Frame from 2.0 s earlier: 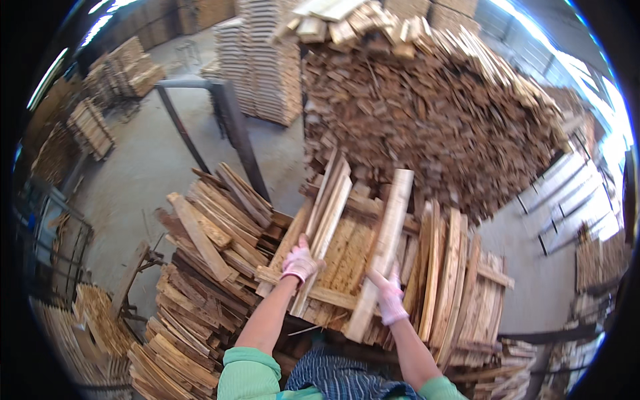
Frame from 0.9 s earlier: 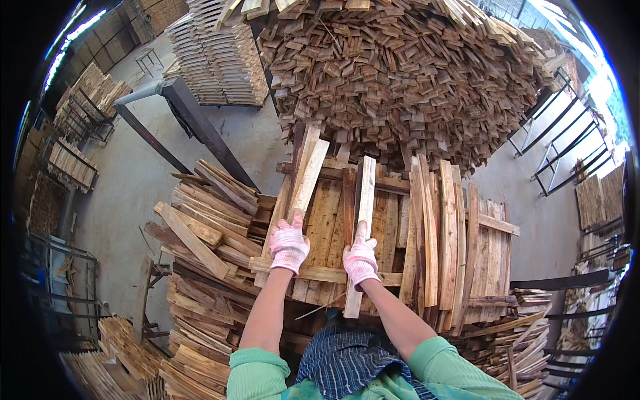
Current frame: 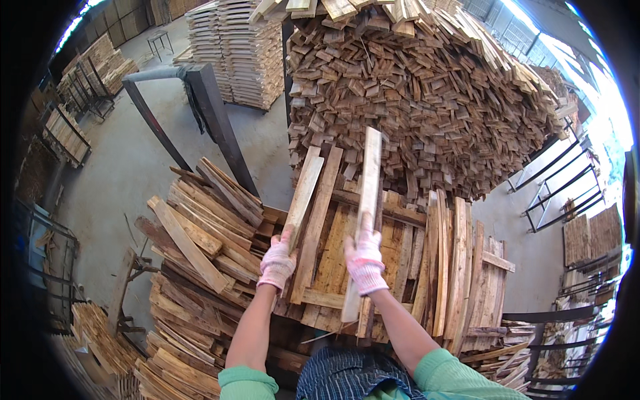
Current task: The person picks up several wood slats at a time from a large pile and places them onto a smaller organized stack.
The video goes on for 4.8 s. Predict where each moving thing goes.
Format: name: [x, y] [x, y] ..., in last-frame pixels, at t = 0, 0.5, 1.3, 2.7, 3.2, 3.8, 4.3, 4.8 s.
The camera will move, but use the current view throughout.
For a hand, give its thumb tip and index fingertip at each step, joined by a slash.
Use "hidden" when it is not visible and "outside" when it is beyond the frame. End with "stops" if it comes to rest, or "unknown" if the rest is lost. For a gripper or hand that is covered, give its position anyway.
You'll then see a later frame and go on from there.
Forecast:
pale cream wood slat: [301, 205] [293, 218] [308, 214] [299, 216] [298, 231] stops
dark bark-covered slat: [372, 270] [372, 270] [372, 270] [335, 228] [322, 248] stops
pale wood slat: [365, 220] [332, 225] [347, 228] [321, 238] [436, 262] [478, 276] [480, 290] [461, 271]
orange-tan wood slat: hidden hidden hidden hidden hidden [474, 270] [482, 268] [460, 248]
brown bark-edged slats: hidden hidden hidden hidden hidden [429, 266] [423, 257] [405, 249]
left hand: [295, 252]/[291, 227] [304, 244]/[295, 220] [324, 257]/[309, 231] [294, 244]/[280, 228] [376, 270]/[378, 247] [427, 297]/[419, 271] [412, 281]/[404, 257] [392, 278]/[391, 243]
right hand: [350, 242]/[370, 212] [322, 224]/[347, 204] [343, 251]/[363, 219] [305, 256]/[328, 237] [430, 278]/[442, 255] [467, 293]/[484, 266] [467, 297]/[485, 279] [455, 287]/[467, 262]

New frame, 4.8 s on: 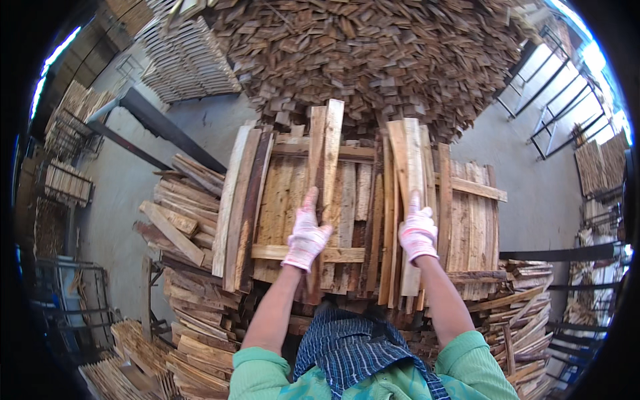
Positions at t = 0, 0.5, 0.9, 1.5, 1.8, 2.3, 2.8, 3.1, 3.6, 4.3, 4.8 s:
pale wood slat: [414, 202] [350, 199] [313, 202] [283, 205] [292, 206] [412, 200] [392, 202] [352, 205] [332, 196] [290, 202] [345, 206]
orange-tan wood slat: [400, 175] [337, 196] [309, 178] [272, 191] [274, 209] stops
brown bark-edged slats: [320, 190] [289, 200] [290, 190] [260, 200] [260, 209] stops
small bunch of tan slats: hidden hidden hidden hidden [384, 216] [389, 187] [365, 203] [308, 203] [299, 192] [293, 204] [293, 204]
left hand: [324, 224]/[309, 187] [301, 228]/[291, 200] [297, 218]/[289, 203] [220, 223]/[221, 220] [223, 219]/[215, 205] [396, 227]/[370, 213] [371, 222]/[347, 202] [323, 229]/[296, 207] [310, 226]/[304, 203] [229, 213]/[222, 210] [228, 216]/[221, 211]
right hand: [412, 222]/[419, 190] [341, 224]/[363, 186] [307, 218]/[324, 193] [273, 224]/[292, 199] [288, 227]/[299, 199] [399, 235]/[418, 215] [384, 238]/[394, 206] [348, 233]/[363, 204] [332, 224]/[340, 197] [289, 225]/[300, 196] [343, 227]/[357, 204]

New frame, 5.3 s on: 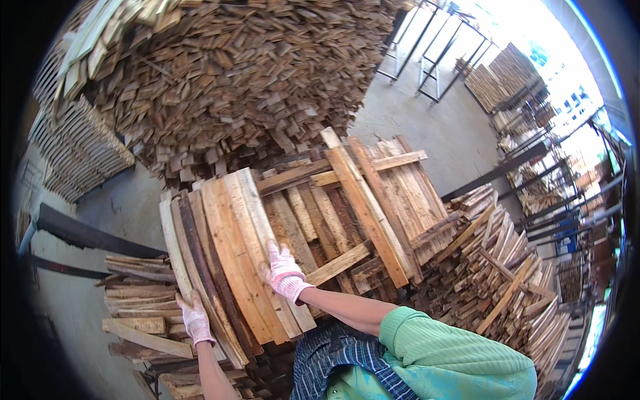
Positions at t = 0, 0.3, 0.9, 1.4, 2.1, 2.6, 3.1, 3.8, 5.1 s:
brown wood slat: [195, 280] [195, 280] [195, 280] [195, 280] [198, 288] [209, 285] [206, 289] [198, 273] hidden
orange-brown wood slat: [370, 215] [368, 203] [375, 196] [326, 217] [283, 232] [283, 232] [283, 232] [287, 233] hidden
whitish wood slat: [375, 200] [375, 200] [358, 207] [364, 185] stops
left hand: [193, 292]/[177, 293] [210, 279]/[180, 271] [198, 278]/[180, 271] [208, 286]/[189, 276] [233, 338]/[219, 346] [250, 352]/[246, 364] [240, 356]/[230, 368] [190, 287]/[177, 293] [468, 243]/[471, 231]
right hand: [263, 264]/[272, 239] [355, 232]/[359, 206] [372, 213]/[374, 189] [326, 231]/[323, 208] [198, 273]/[185, 261] [204, 273]/[186, 263] [204, 275]/[187, 262] [267, 235]/[278, 214] [479, 254]/[482, 251]

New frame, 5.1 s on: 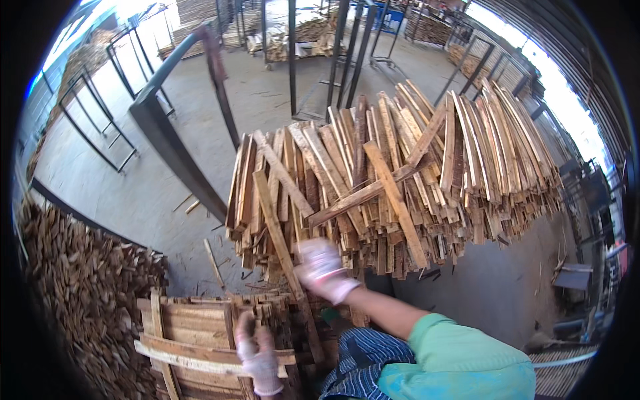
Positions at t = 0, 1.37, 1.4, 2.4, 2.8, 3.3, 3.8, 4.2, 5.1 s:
bundle of tan wood slats: hidden [387, 177] [384, 180] [456, 148] [462, 153] [439, 205] [320, 183] [187, 377] [199, 398]
left hand: [262, 331]/[247, 316] [357, 227]/[348, 212] [354, 235]/[345, 221] [454, 163]/[438, 164] [455, 174]/[436, 168] [433, 243]/[414, 231] [363, 295]/[319, 270] [210, 386]/[202, 379] outside
right hand: [303, 271]/[302, 258] [477, 168]/[496, 163] [481, 168]/[500, 165] [466, 162]/[483, 171] [460, 163]/[480, 170] [443, 226]/[429, 228] [368, 245]/[356, 243] [194, 362]/[193, 350] outside

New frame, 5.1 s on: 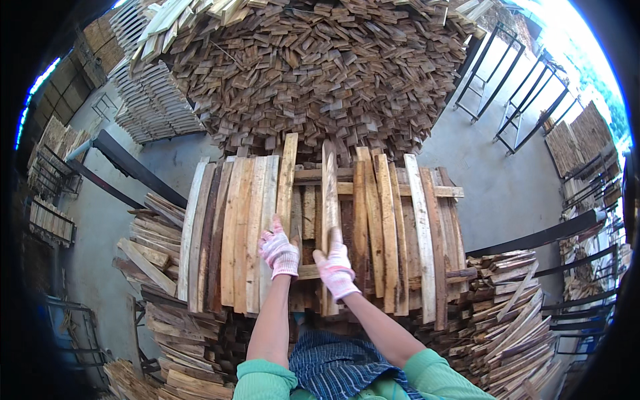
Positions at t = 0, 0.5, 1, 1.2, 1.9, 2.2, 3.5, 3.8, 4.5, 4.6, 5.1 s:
bundle of tan wood slats: [378, 225] [378, 225] [370, 221] [374, 221] [349, 221] [347, 221] [367, 217] [332, 219] hidden hidden hidden
bundle of brown wood slats: hidden hidden hidden hidden hidden hidden hidden hidden [522, 344] [522, 344] [529, 355]
left hand: [292, 238]/[270, 217] [256, 254]/[241, 248] [321, 243]/[312, 227] [361, 247]/[350, 229] [328, 246]/[315, 222] [336, 243]/[324, 224] [179, 254]/[177, 251] [179, 253]/[178, 248] [426, 325]/[432, 314] [455, 350]/[461, 344] [501, 364]/[507, 339]
right hand: [321, 254]/[339, 229] [288, 262]/[302, 242] [347, 238]/[364, 214] [375, 243]/[394, 217] [346, 237]/[366, 206] [344, 237]/[359, 210] [368, 229]/[376, 208] [324, 238]/[331, 222] [477, 327]/[480, 321] [489, 361]/[492, 362] [491, 361]/[490, 375]

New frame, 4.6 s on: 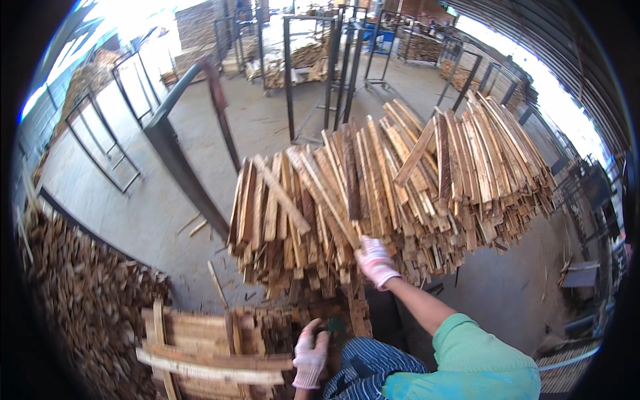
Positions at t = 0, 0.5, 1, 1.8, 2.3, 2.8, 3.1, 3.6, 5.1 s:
bundle of brown wood slats: [350, 190] [367, 169] [362, 173] [343, 221] [182, 388] outside outside outside outside
left hand: [325, 334]/[319, 322] [371, 210]/[340, 203] [356, 208]/[328, 206] [361, 290]/[325, 272] [238, 374]/[197, 378] outside outside outside outside
right hand: [357, 253]/[361, 242] [364, 225]/[384, 219] [360, 238]/[361, 222] [364, 256]/[353, 260] [214, 380]/[202, 359] [214, 376]/[189, 357] [233, 376]/[209, 361] [201, 388]/[177, 371] outside

